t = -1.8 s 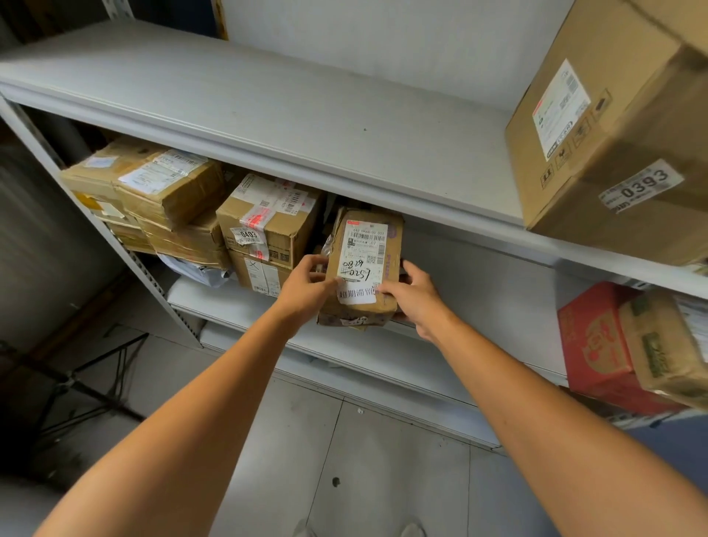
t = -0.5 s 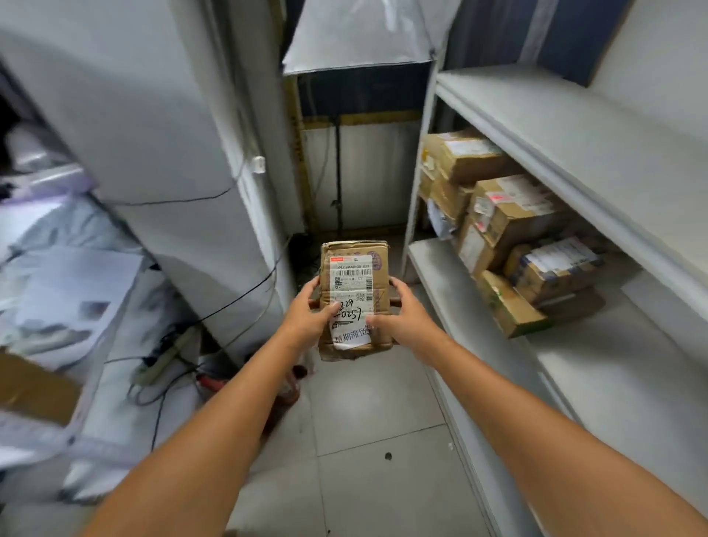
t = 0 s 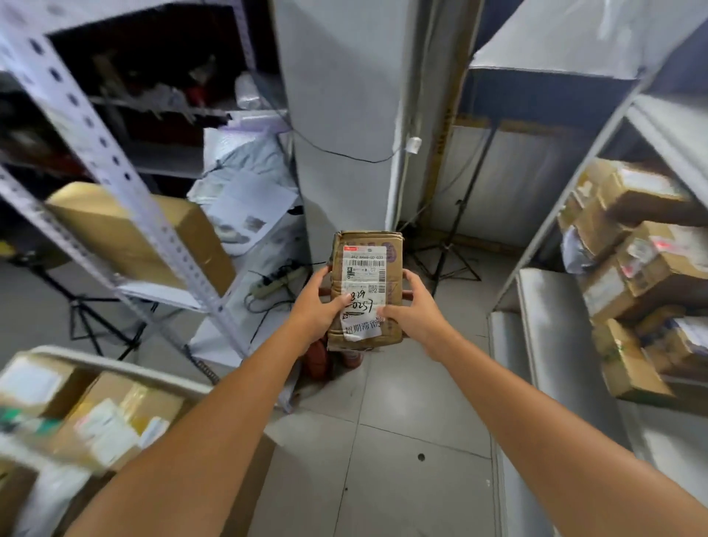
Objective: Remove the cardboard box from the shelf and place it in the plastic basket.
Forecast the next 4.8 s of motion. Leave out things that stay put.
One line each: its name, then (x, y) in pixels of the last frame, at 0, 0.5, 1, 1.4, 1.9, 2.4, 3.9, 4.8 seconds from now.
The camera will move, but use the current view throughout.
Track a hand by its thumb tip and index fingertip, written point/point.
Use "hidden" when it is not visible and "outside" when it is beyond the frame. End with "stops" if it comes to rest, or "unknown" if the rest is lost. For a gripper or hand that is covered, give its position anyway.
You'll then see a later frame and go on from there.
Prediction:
small worn cardboard box with handwritten label: (366, 289) (277, 344) (94, 522) outside outside outside outside hidden
left hand: (352, 294)/(329, 265) (259, 357)/(223, 340) outside outside outside outside outside/(29, 535) (235, 309)/(234, 290)
right hand: (378, 311)/(396, 270) (290, 346)/(293, 308) (127, 507)/(119, 450) outside/(37, 510) outside/(71, 509) (111, 531)/(104, 500) (73, 487)/(84, 466) (319, 284)/(327, 264)

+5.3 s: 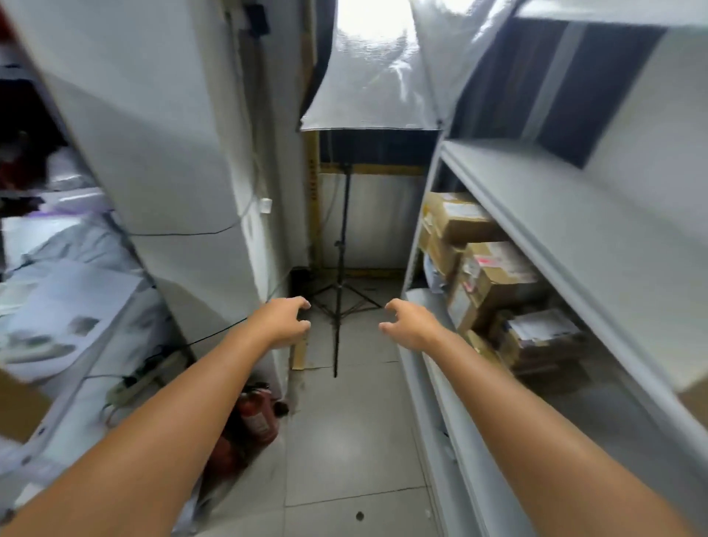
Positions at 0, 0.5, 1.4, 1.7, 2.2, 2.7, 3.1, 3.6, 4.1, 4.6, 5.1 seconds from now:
blue checkered cardboard box: (539, 338) (539, 338) (538, 332) (543, 334) (536, 341) (511, 351) (464, 338) (327, 351) outside outside outside
left hand: (308, 322)/(307, 304) (420, 316)/(425, 305) (514, 332)/(495, 317) (518, 329)/(498, 314) (511, 344)/(497, 325) (477, 350)/(470, 338) (438, 350)/(434, 331) (311, 386)/(292, 351) outside outside outside
right hand: (381, 322)/(387, 307) (471, 340)/(485, 335) (536, 339)/(566, 349) (534, 344)/(567, 351) (527, 359)/(557, 362) (493, 378)/(533, 374) (457, 372)/(485, 354) (334, 392)/(363, 343) outside/(136, 491) outside outside

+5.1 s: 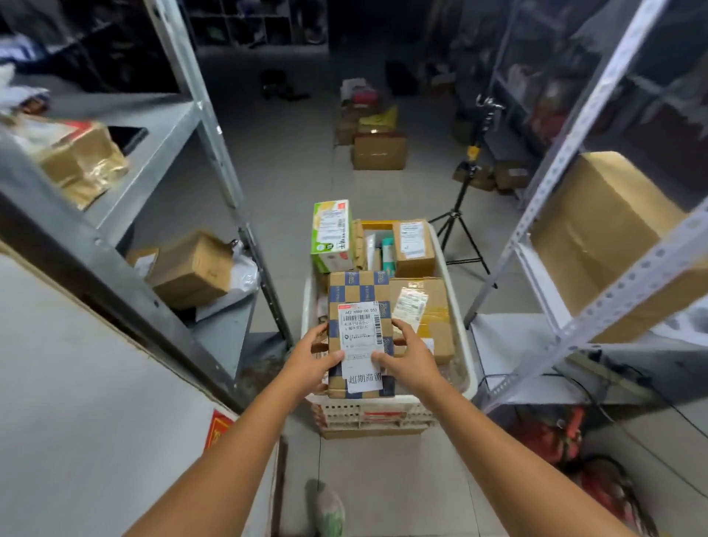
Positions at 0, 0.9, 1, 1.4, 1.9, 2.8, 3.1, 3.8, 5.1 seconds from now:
blue checkered cardboard box: (360, 333) (343, 317) (341, 317) (335, 312) stops
left hand: (343, 354)/(329, 323) (327, 324)/(318, 305) (327, 325)/(318, 306) (329, 300)/(322, 293) (416, 253)/(418, 240) outside outside unknown
right hand: (376, 356)/(389, 320) (348, 320)/(359, 299) (349, 320)/(358, 300) (367, 293)/(375, 286) (481, 281)/(495, 276) outside unknown

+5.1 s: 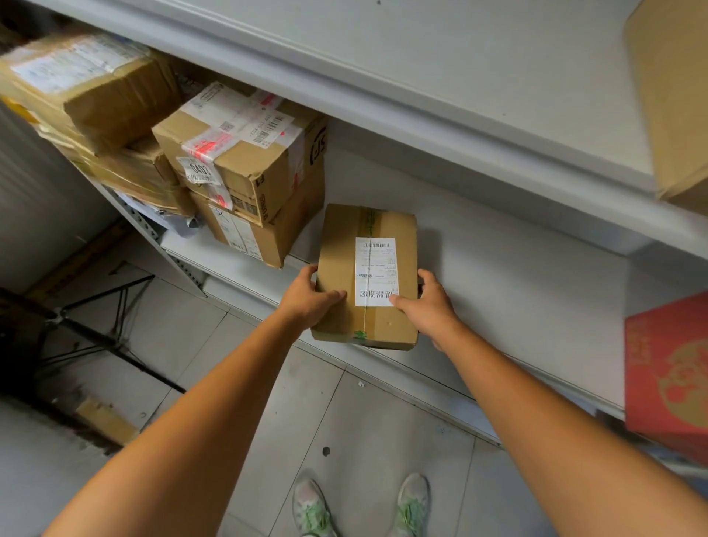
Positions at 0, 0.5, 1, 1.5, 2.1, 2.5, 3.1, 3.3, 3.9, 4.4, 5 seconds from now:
flat cardboard box with green-printed tape: (368, 275) (360, 290) (318, 338) (82, 469) outside outside hidden hidden hidden hidden hidden
left hand: (346, 290)/(319, 266) (333, 316)/(306, 287) (297, 395)/(249, 364) outside outside unknown
right hand: (390, 297)/(409, 272) (386, 322)/(403, 285) (363, 363)/(370, 303) (152, 484)/(133, 380) outside outside unknown

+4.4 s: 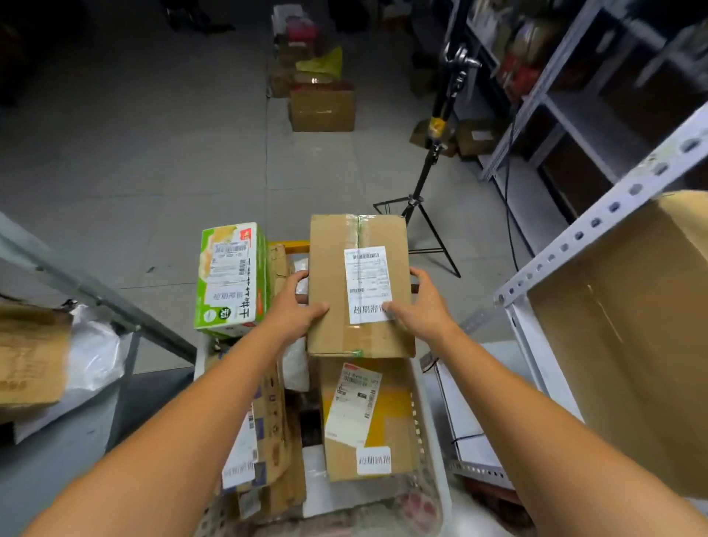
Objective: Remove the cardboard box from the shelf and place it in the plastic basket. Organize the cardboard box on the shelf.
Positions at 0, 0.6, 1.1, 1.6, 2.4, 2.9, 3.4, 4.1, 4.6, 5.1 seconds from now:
left hand: (327, 306)/(309, 272) (320, 290)/(304, 264) (317, 292)/(314, 275) (360, 325)/(359, 294) outside outside unknown
right hand: (384, 306)/(406, 269) (369, 286)/(389, 260) (395, 303)/(407, 280) (476, 379)/(487, 342) outside unknown

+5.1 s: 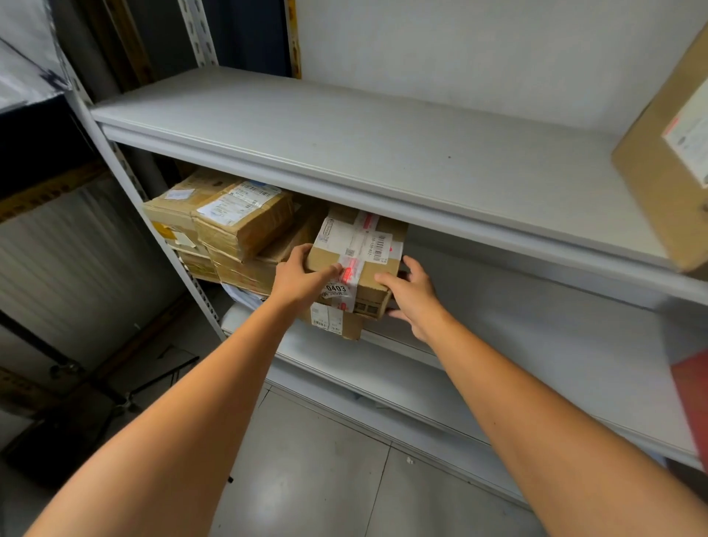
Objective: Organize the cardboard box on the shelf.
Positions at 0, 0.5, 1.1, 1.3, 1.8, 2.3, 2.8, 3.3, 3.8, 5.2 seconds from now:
cardboard box with red and white tape: (355, 257) (367, 285) (351, 327) (338, 319) (322, 313) (305, 319) (337, 325) (466, 324) (515, 331) (523, 331)
left hand: (343, 265)/(317, 245) (351, 316)/(324, 281) (345, 388)/(299, 338) (339, 391)/(279, 326) (324, 380)/(251, 313) (297, 394)/(240, 330) (332, 390)/(280, 332) (454, 360)/(422, 307) (494, 356)/(474, 315) (359, 341)/(343, 324)
right hand: (378, 277)/(401, 256) (401, 320)/(417, 281) (411, 378)/(409, 314) (402, 370)/(395, 305) (389, 362)/(373, 293) (366, 379)/(372, 293) (384, 369)/(395, 295) (491, 359)/(504, 320) (533, 365)/(557, 342) (435, 341)/(435, 323)

